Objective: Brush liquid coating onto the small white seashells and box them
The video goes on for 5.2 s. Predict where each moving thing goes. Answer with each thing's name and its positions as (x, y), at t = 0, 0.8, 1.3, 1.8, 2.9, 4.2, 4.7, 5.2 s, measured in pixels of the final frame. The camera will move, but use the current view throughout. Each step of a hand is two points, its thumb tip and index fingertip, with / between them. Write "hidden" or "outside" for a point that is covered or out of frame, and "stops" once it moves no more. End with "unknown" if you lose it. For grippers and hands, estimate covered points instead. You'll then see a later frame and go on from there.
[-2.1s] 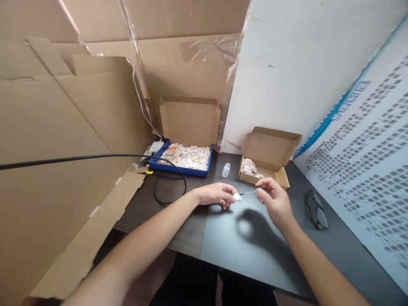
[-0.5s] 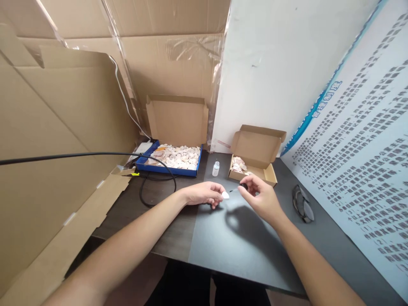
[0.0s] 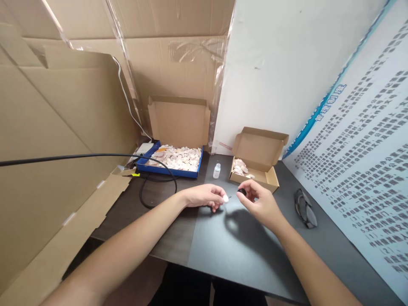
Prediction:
small white seashell: (225, 198) (225, 199) (225, 199) (224, 198) (225, 197) (224, 196) (224, 195) (224, 188)
left hand: (229, 203)/(225, 200) (229, 204)/(225, 201) (229, 204)/(225, 202) (229, 203)/(225, 202) (229, 203)/(224, 201) (227, 201)/(224, 198) (228, 201)/(225, 199) (226, 192)/(224, 193)

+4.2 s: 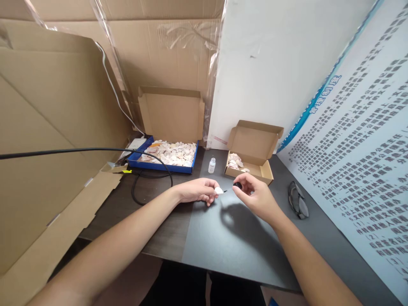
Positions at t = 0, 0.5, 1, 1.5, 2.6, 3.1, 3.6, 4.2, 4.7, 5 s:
small white seashell: (219, 190) (218, 190) (218, 183) (218, 184) (220, 187) (219, 187) (220, 187) (215, 183) (217, 177) (216, 177)
black bottle cap with brush: (236, 186) (235, 187) (238, 186) (238, 186) (240, 183) (238, 186) (237, 185) (238, 181) (243, 173) (243, 173)
left hand: (221, 196)/(218, 193) (222, 195)/(220, 194) (220, 187)/(218, 188) (220, 189)/(219, 188) (223, 192)/(221, 192) (222, 192)/(219, 191) (222, 194)/(220, 191) (216, 185)/(216, 185) (220, 177)/(218, 180) (220, 174)/(217, 178)
right hand: (233, 188)/(235, 186) (234, 189)/(235, 187) (234, 188)/(239, 187) (235, 187)/(239, 187) (238, 184)/(241, 182) (236, 188)/(239, 186) (237, 186)/(239, 184) (240, 178)/(239, 177) (243, 172)/(242, 171) (241, 174)/(242, 171)

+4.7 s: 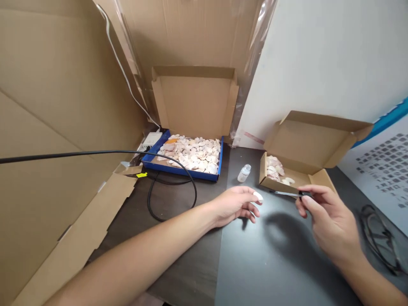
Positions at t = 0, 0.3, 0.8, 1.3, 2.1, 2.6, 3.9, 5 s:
black bottle cap with brush: (300, 196) (298, 195) (295, 201) (294, 204) (292, 209) stops
right hand: (301, 195)/(297, 192) (297, 196)/(295, 191) (295, 203)/(293, 198) (293, 210)/(293, 203) (289, 213)/(290, 209) (289, 213)/(288, 207) (287, 212)/(288, 209) (290, 214)/(289, 210)

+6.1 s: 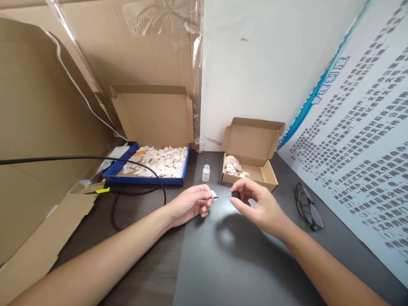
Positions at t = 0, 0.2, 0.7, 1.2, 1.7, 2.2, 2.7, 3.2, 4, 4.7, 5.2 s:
black bottle cap with brush: (233, 196) (235, 196) (235, 203) (237, 195) (237, 192) (235, 192) (237, 188) (237, 188) (235, 188) (234, 192) (232, 195)
right hand: (231, 199)/(232, 196) (233, 200)/(235, 197) (232, 202)/(235, 202) (234, 195)/(236, 194) (237, 192)/(237, 190) (234, 191)/(234, 191) (239, 188)/(238, 186) (237, 188)/(236, 186) (234, 191)/(235, 189) (232, 193)/(233, 190) (232, 195)/(233, 193)

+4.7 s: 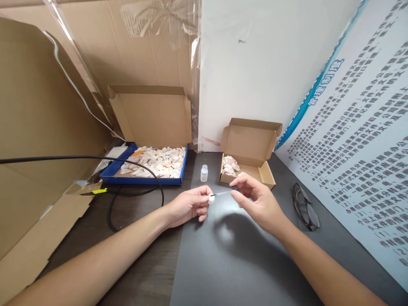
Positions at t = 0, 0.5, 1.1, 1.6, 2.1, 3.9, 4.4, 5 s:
right hand: (230, 192)/(231, 189) (229, 194)/(230, 192) (230, 195)/(231, 193) (231, 197)/(235, 194) (234, 196)/(236, 194) (233, 199)/(237, 196) unknown

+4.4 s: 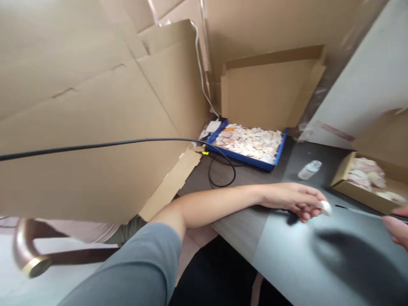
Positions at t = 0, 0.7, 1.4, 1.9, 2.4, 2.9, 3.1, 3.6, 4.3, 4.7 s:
black bottle cap with brush: (377, 217) (384, 215) (383, 220) (373, 223) (379, 226) (375, 227) (382, 230) (376, 227) (383, 228) (396, 226)
left hand: (329, 208)/(324, 209) (338, 211)/(330, 209) (333, 216)/(327, 214) (331, 214)/(326, 213) (333, 215)/(326, 214) stops

